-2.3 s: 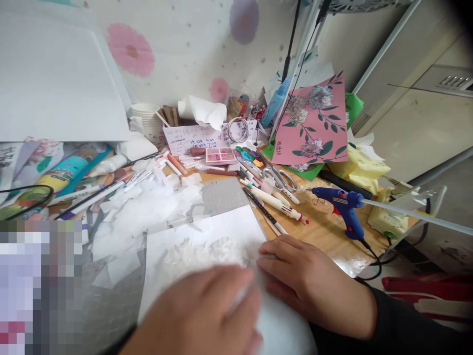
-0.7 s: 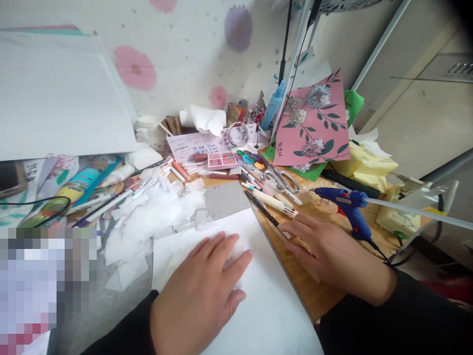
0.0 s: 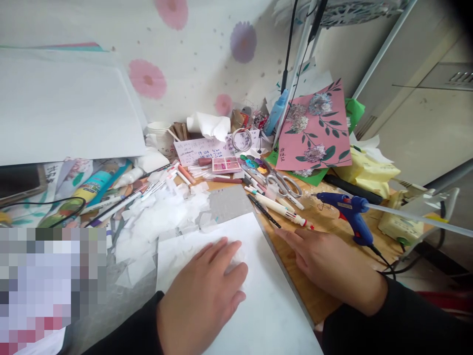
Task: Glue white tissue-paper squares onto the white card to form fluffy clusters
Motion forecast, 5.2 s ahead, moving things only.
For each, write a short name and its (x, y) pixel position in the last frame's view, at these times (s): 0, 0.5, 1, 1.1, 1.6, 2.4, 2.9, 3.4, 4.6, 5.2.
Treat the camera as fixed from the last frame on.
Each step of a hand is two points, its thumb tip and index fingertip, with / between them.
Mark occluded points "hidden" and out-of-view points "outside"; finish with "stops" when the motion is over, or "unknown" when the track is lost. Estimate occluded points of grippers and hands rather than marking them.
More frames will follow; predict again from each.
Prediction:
flat pointed wooden stick: (279, 221) (296, 263) (311, 262) (304, 264) (294, 277) (310, 260) (261, 243) (323, 204) (313, 214) (309, 216)
left hand: (235, 285)/(243, 275) (222, 292)/(241, 261) (238, 307)/(249, 271) (236, 299)/(246, 277) (227, 281)/(240, 279) (231, 283)/(245, 271) (238, 292)/(245, 273) (243, 293)/(239, 273) stops
right hand: (302, 249)/(276, 232) (299, 255)/(286, 259) (290, 258)/(285, 262) (281, 262)/(278, 265) (275, 281)/(265, 285) (289, 255)/(273, 251) (261, 255)/(255, 266) (306, 214)/(301, 218) (294, 223)/(288, 217) (294, 227)/(284, 223)

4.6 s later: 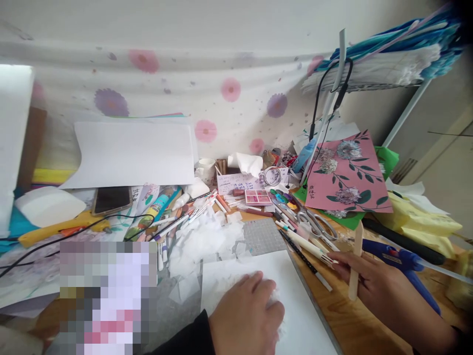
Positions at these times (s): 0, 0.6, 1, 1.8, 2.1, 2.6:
flat pointed wooden stick: (356, 260) (354, 262) (350, 266) (294, 268) (264, 254) (289, 269)
left hand: (280, 337)/(276, 313) (282, 336)/(276, 314) (279, 329)/(272, 316) outside/(268, 336) (267, 354)/(268, 335) (247, 295)/(252, 268)
right hand: (335, 268)/(326, 260) (335, 271)/(322, 265) (329, 277)/(320, 270) (286, 285)/(275, 282) (260, 272)/(254, 272) (274, 286)/(284, 284)

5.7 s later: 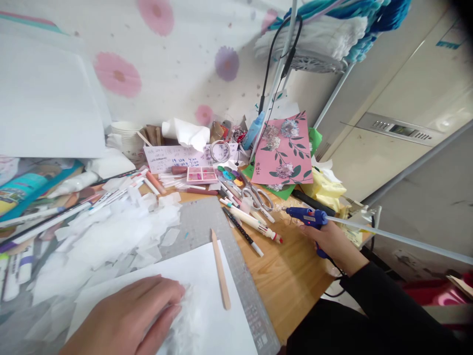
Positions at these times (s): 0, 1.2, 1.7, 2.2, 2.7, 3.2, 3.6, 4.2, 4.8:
blue hot glue gun: hidden (309, 220) (309, 223) (295, 253) (260, 327) (261, 314) (269, 300) (256, 314) (254, 312)

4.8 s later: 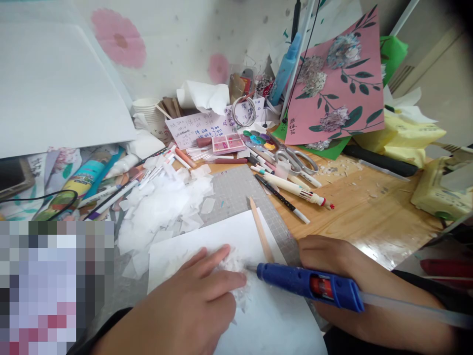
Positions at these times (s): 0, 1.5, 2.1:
blue hot glue gun: (314, 285) (383, 177) (396, 191)
small white tissue-paper square: hidden (210, 244) (195, 236)
left hand: (216, 317)/(227, 328) (206, 245)/(209, 253) (190, 234)/(197, 239)
right hand: (320, 297)/(318, 303) (393, 202)/(397, 203) (273, 248)/(251, 244)

